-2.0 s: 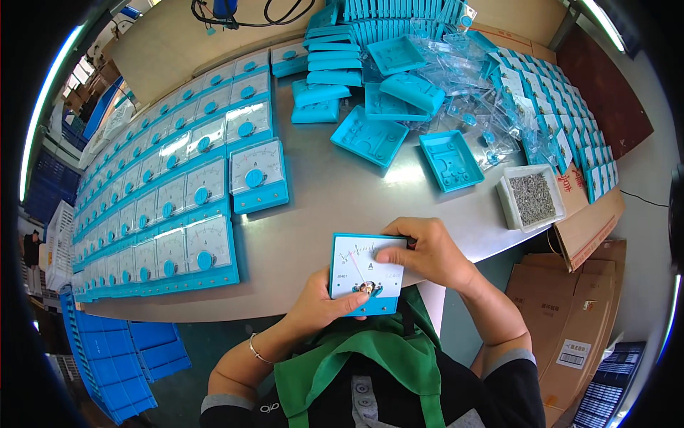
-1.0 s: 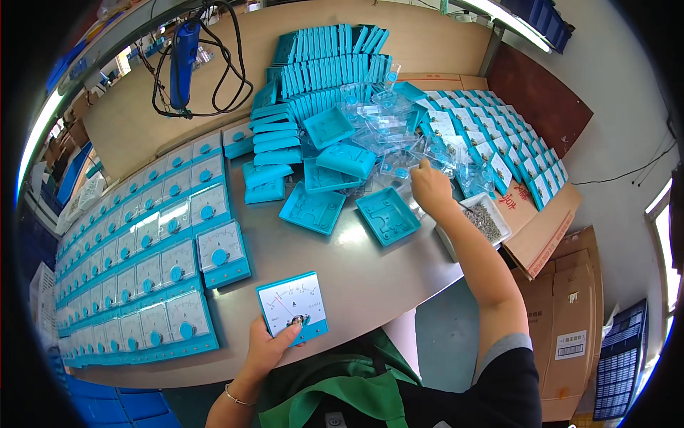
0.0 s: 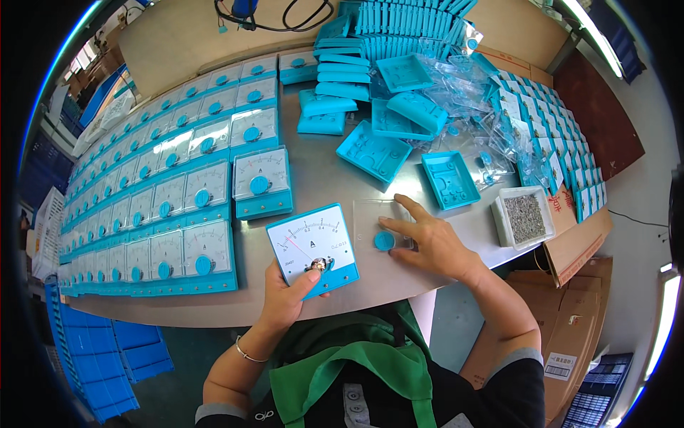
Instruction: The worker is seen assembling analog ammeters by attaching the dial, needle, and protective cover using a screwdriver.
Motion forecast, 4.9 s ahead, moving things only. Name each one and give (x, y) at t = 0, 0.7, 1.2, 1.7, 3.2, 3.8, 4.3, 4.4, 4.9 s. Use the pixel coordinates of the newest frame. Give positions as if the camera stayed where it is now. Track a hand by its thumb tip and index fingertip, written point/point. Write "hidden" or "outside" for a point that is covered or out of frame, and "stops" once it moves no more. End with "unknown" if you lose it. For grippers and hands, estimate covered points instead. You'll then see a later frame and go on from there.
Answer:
teal ammeter body with white dial: (312, 251) (308, 247) (348, 269) (355, 270) (360, 281) (361, 281) (346, 273) (347, 271) (317, 278)
clear cover with teal knob: (383, 227) (383, 227) (356, 244) (354, 254) (360, 271) (361, 272) (346, 266) (347, 263) (297, 280)
left hand: (316, 272)/(312, 250) (310, 269)/(305, 246) (301, 258)/(336, 252) (308, 259)/(348, 259) (344, 302)/(356, 284) (347, 302)/(359, 283) (337, 298)/(345, 275) (340, 298)/(344, 270) (318, 290)/(291, 226)
right hand: (400, 255)/(388, 225) (396, 255)/(391, 222) (379, 277)/(369, 233) (374, 284)/(360, 248) (366, 303)/(360, 297) (369, 301)/(360, 297) (385, 276)/(371, 275) (382, 278)/(372, 279) (364, 225)/(369, 205)

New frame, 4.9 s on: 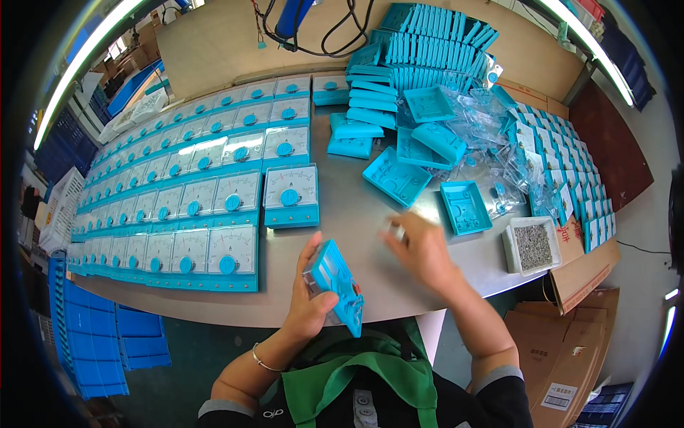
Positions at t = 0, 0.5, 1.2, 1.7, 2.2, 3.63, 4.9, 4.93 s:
teal ammeter body with white dial: (338, 287) (332, 297) (325, 295) (340, 288) (324, 283) (290, 260) (284, 255) (284, 255)
clear cover with teal knob: (318, 287) (311, 289) (302, 289) (318, 283) (312, 281) (290, 250) (283, 247) (283, 247)
teal plastic back case: (397, 177) (428, 256) (407, 240) (379, 276) (343, 283) hidden hidden hidden
teal ammeter body with white dial: hidden hidden hidden hidden hidden (569, 203) (562, 177) (539, 169)
left hand: (339, 297)/(317, 237) (326, 314)/(322, 246) (316, 315)/(318, 248) (344, 316)/(326, 244) (342, 315)/(318, 246) (300, 293)/(288, 250) (380, 310)/(390, 284) (392, 309)/(403, 278)
right hand: (385, 243)/(391, 226) (413, 233)/(419, 231) (417, 269)/(420, 227) (393, 324)/(396, 263) (355, 326)/(361, 267) (560, 219)/(567, 213) (565, 208)/(566, 204) (554, 205)/(554, 200)

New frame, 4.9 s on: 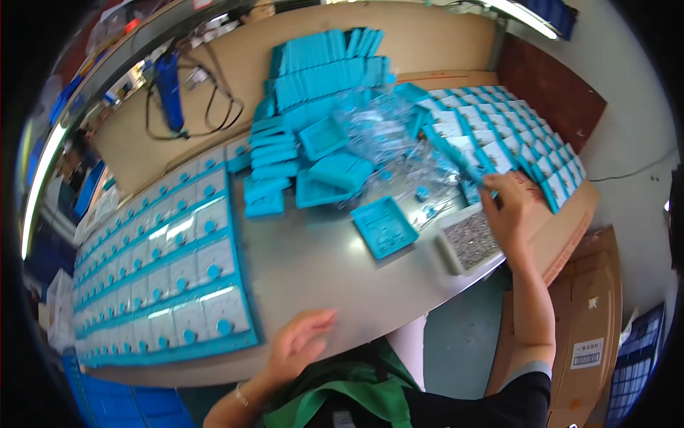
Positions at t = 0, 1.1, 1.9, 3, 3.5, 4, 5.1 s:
teal ammeter body with white dial: (457, 158) (325, 330) (323, 334) (315, 325) (314, 328) (301, 325) (302, 322)
teal plastic back case: (266, 187) (266, 187) (266, 187) (271, 183) (287, 186) stops
teal plastic back case: (317, 192) (317, 192) (317, 192) (317, 192) (317, 192) (332, 186) (333, 193)
left hand: (325, 346)/(329, 316) (323, 343)/(329, 329) (323, 347)/(330, 334) (319, 350)/(313, 326) (317, 358)/(314, 333) (307, 352)/(305, 329) (303, 345)/(304, 330)
right hand: (487, 190)/(485, 185) (336, 272)/(316, 277) (331, 330)/(330, 293) (266, 218)/(254, 194) (291, 226)/(277, 207) (364, 205)/(364, 206) (354, 304)/(336, 266)

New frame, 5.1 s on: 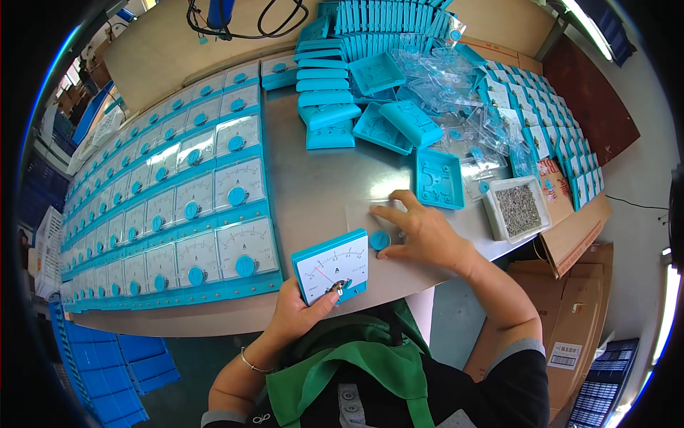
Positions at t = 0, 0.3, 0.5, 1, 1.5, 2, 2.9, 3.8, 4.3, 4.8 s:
teal ammeter body with white dial: (332, 269) (330, 268) (329, 269) (338, 282) (359, 276) (360, 279) (364, 284) (361, 279) (353, 259) (335, 289)
clear cover with teal knob: (376, 226) (375, 225) (376, 226) (391, 211) (356, 259) (359, 263) (364, 275) (360, 270) (337, 260) (313, 287)
teal plastic back case: (439, 178) (439, 178) (439, 178) (439, 178) (439, 178) (439, 178) (439, 178) (439, 178) (439, 178) (417, 210)
left hand: (333, 296)/(333, 277) (332, 296)/(330, 274) (333, 297)/(331, 276) (323, 290)/(337, 276) (315, 264)/(353, 265) (315, 266)/(358, 269) (345, 306)/(360, 285) (344, 302)/(359, 278) (375, 298)/(317, 221) (340, 318)/(323, 247)
right hand: (390, 252)/(376, 207) (386, 255)/(383, 212) (386, 254)/(384, 210) (400, 252)/(403, 206) (375, 292)/(364, 244) (377, 296)/(364, 252) (372, 300)/(363, 297) (376, 292)/(367, 290) (366, 307)/(381, 289) (441, 226)/(441, 229)

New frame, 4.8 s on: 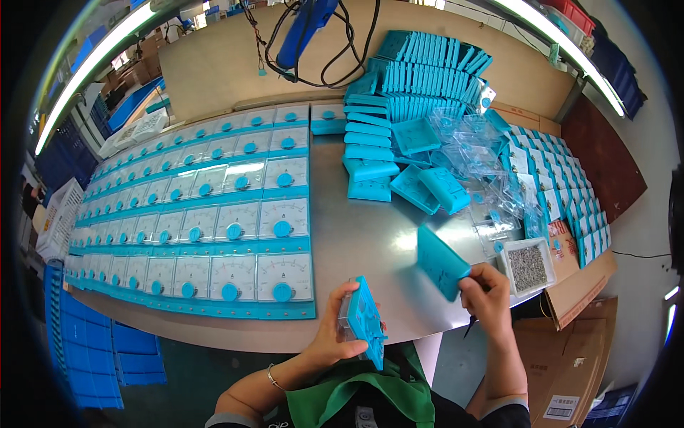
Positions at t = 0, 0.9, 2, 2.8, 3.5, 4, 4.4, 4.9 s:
teal ammeter body with white dial: (366, 322) (366, 310) (327, 237) (330, 154) (333, 147) stops
clear cover with teal knob: (346, 318) (345, 307) (330, 220) (330, 144) stops
teal plastic back case: (442, 262) (405, 290) (335, 264) (342, 169) hidden hidden hidden hidden
small black screwdriver: (470, 324) hidden (405, 266) hidden hidden hidden hidden hidden
teal plastic back case: (370, 189) (370, 189) (370, 189) (370, 189) (375, 193) (389, 225) (384, 222) (420, 183)
teal plastic back case: (414, 189) (414, 189) (414, 189) (414, 189) (414, 189) (414, 189) (414, 189) (447, 233)
left hand: (366, 347)/(357, 285) (368, 341)/(350, 269) (311, 264)/(322, 222) (324, 164)/(332, 142) (342, 191)/(364, 165) (353, 235)/(369, 207) (362, 249)/(363, 203) (405, 190)/(396, 172)
right hand: (460, 278)/(460, 281) (413, 329)/(423, 277) (362, 207)/(358, 207) (356, 180)/(358, 158) (393, 172)/(386, 161) (428, 196)/(427, 198) (402, 189)/(403, 189) (442, 247)/(445, 246)

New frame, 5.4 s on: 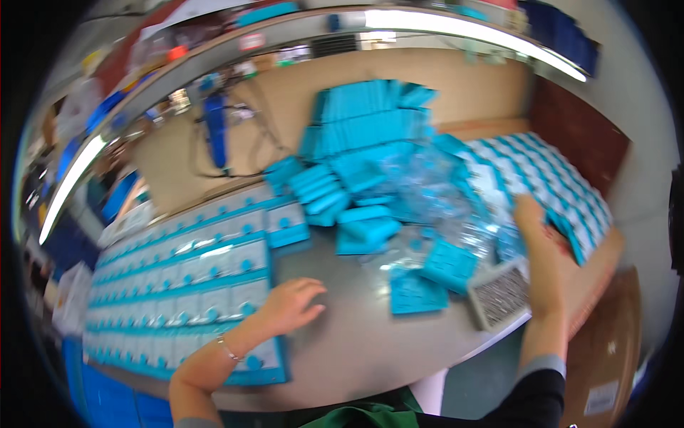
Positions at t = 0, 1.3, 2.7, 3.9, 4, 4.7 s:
teal ammeter body with white dial: hidden (335, 343) (350, 364) (348, 373) (347, 370) (308, 362)
clear cover with teal knob: hidden (365, 265) (365, 265) (365, 265) (366, 270) (351, 340)
left hand: (318, 307)/(317, 289) (316, 346)/(344, 340) (348, 384)/(350, 372) (346, 395)/(350, 380) (345, 392)/(348, 377) (313, 382)/(311, 367)
right hand: (516, 206)/(517, 201) (362, 345)/(355, 327) (294, 237)/(288, 237) (367, 298)/(358, 288) (380, 289)/(371, 280) (390, 354)/(384, 341)

